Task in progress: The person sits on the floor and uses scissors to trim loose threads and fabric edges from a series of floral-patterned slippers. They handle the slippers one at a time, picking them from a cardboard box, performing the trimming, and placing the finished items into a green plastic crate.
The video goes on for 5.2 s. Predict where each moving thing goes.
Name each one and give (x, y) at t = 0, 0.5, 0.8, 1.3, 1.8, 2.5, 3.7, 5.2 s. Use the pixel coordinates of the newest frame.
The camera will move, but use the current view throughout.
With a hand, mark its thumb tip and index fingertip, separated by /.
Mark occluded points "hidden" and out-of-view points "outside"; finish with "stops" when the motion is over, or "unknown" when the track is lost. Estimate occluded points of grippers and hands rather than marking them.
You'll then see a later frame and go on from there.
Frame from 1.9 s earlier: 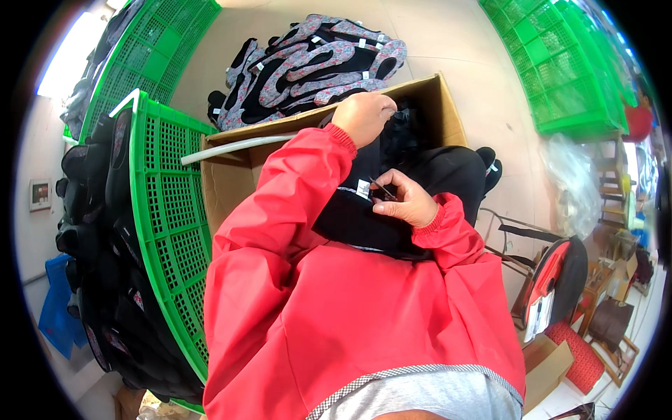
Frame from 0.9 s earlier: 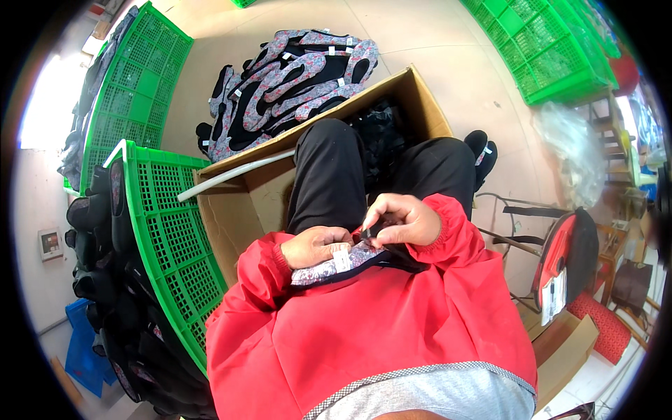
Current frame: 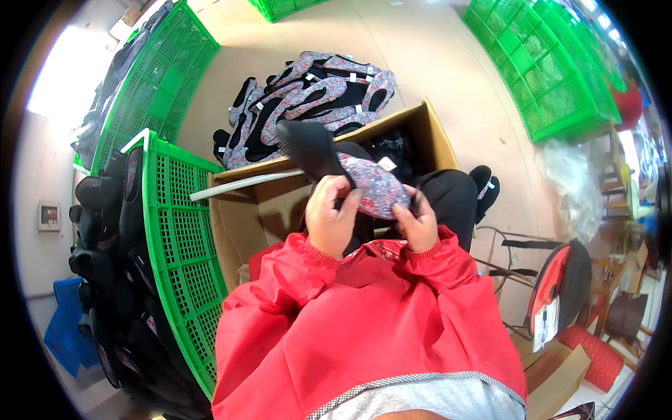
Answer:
black slipper with floral lining: (349, 170) (391, 186) (368, 204) (358, 198) (348, 187) (349, 179) (344, 179) (351, 187)
left hand: (358, 192)/(353, 186) (387, 187)/(392, 188) (357, 199)/(359, 203) (339, 188)/(335, 192) (345, 199)/(340, 194) (351, 199)/(339, 199) (334, 195)/(325, 193) (348, 213)/(347, 188)
right hand: (397, 207)/(400, 187) (404, 219)/(414, 204) (371, 228)/(378, 217) (354, 204)/(365, 199) (345, 174)/(353, 168) (344, 162)/(351, 159) (345, 158)/(355, 162) (366, 184)/(380, 178)

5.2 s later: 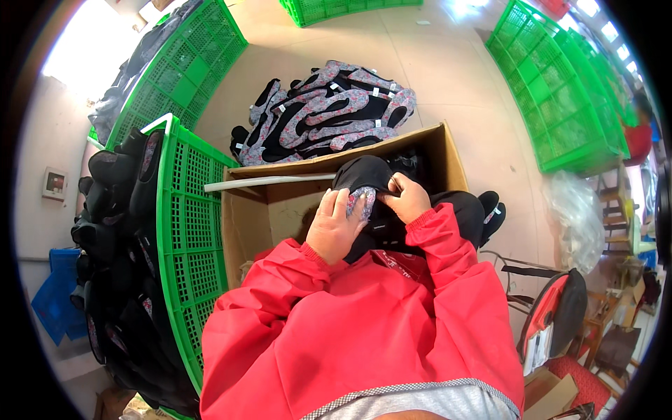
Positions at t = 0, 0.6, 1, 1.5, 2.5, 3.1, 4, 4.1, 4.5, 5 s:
small thread scissors: hidden (379, 189) (383, 179) (391, 206) hidden (376, 151) (412, 129) (407, 129) (408, 127) (404, 132)
black slipper with floral lining: (365, 197) (362, 190) (364, 188) (356, 201) (284, 252) (201, 215) (98, 257) (97, 255) (82, 253) hidden
left hand: (360, 222)/(363, 198) (348, 169)/(346, 167) (350, 149)/(347, 148) (319, 178)/(317, 164) (216, 211)/(218, 201) (175, 231)/(167, 224) (96, 260)/(97, 265) (98, 258)/(98, 262) (97, 247)/(93, 247) (110, 246)/(104, 243)
right hand: (380, 197)/(394, 192) (354, 207)/(377, 199) (357, 191)/(367, 190) (366, 218)/(369, 207) (340, 248)/(335, 241) (357, 157)/(351, 149) (398, 132)/(396, 130) (397, 131)/(395, 129) (398, 128)/(397, 127) (391, 136)/(388, 131)

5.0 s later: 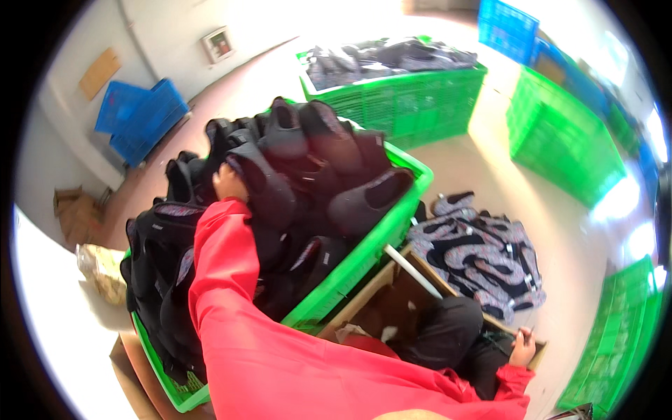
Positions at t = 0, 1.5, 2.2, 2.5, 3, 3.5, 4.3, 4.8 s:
small thread scissors: (527, 335) (525, 393) (533, 384) (530, 387) (533, 390) (535, 392) (533, 397) (536, 390)
bunch of floral slippers: hidden (449, 201) (448, 207) (457, 211) (495, 275) (492, 262) stops
black-soled floral slippers: hidden hidden hidden hidden (418, 222) (418, 222) (453, 218) (488, 290)
left hand: (231, 173)/(227, 163) (445, 220)/(440, 200) (444, 222)/(438, 205) (447, 221)/(444, 216) (474, 297)/(487, 298) (448, 235)/(444, 219) (446, 224)/(449, 209) (476, 304)/(494, 293)
right hand: (518, 331)/(520, 326) (518, 391)/(523, 386) (527, 381)/(527, 379) (524, 384)/(526, 384) (527, 385)/(528, 385) (532, 381)/(531, 386) (526, 391)/(524, 399) (530, 385)/(529, 388)

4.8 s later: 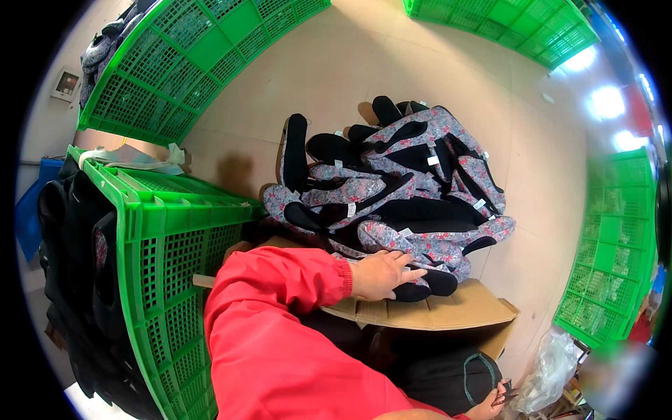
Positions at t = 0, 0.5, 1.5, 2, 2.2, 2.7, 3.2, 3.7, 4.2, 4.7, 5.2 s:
small thread scissors: (505, 394) (506, 396) (503, 393) (494, 392) (501, 398) (519, 369) (507, 346) (484, 333) hidden hidden hidden
black-soled floral slippers: (404, 283) (448, 329) stops
black-soled floral slipper: (292, 210) (298, 212) (285, 122) (411, 290) (412, 314) (410, 316) (448, 312) (425, 294) (431, 303) stops
bunch of floral slippers: hidden hidden hidden hidden hidden hidden hidden (444, 132) (444, 132) (432, 135) (424, 148)
left hand: (394, 295)/(425, 271) (300, 182)/(289, 182) (278, 226)/(284, 191) (367, 308)/(376, 291) (372, 305)/(397, 293) (382, 284)/(405, 275) (432, 304)/(454, 281) (393, 311)/(419, 297) (450, 181)/(472, 160) (453, 139)/(447, 127) (433, 138)/(430, 132)
right hand: (497, 388)/(498, 386) (496, 391)/(500, 388) (490, 390)/(491, 385) (480, 389)/(482, 387) (492, 390)/(495, 383) (511, 364)/(512, 353) (499, 341)/(498, 332) (473, 332)/(468, 325) (445, 345)/(442, 345) (441, 345)/(438, 343) (444, 339)/(441, 336)

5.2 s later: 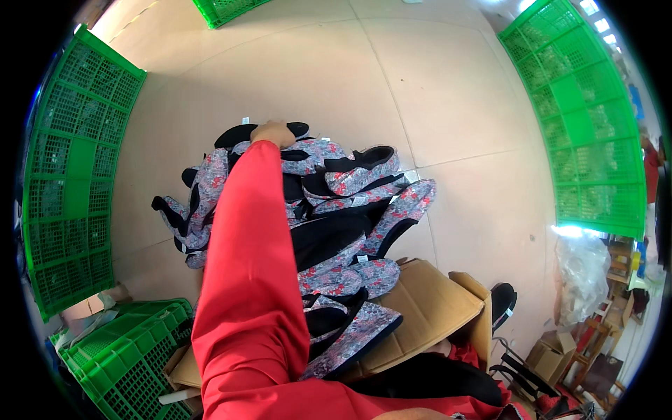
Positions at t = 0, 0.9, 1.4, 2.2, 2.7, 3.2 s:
bunch of floral slippers: (289, 149) (300, 208) (290, 258) (288, 287) (284, 308) (278, 309)
left hand: (282, 136)/(282, 130) (288, 275)/(298, 222) (320, 350)/(333, 309) (293, 228)/(320, 216) (252, 295)/(270, 273) (249, 271)/(258, 230)
right hand: (421, 343)/(416, 342) (416, 351)/(413, 352) (417, 353)/(413, 356) (417, 354)/(413, 356) (415, 354)/(413, 355) (421, 350)/(417, 351)

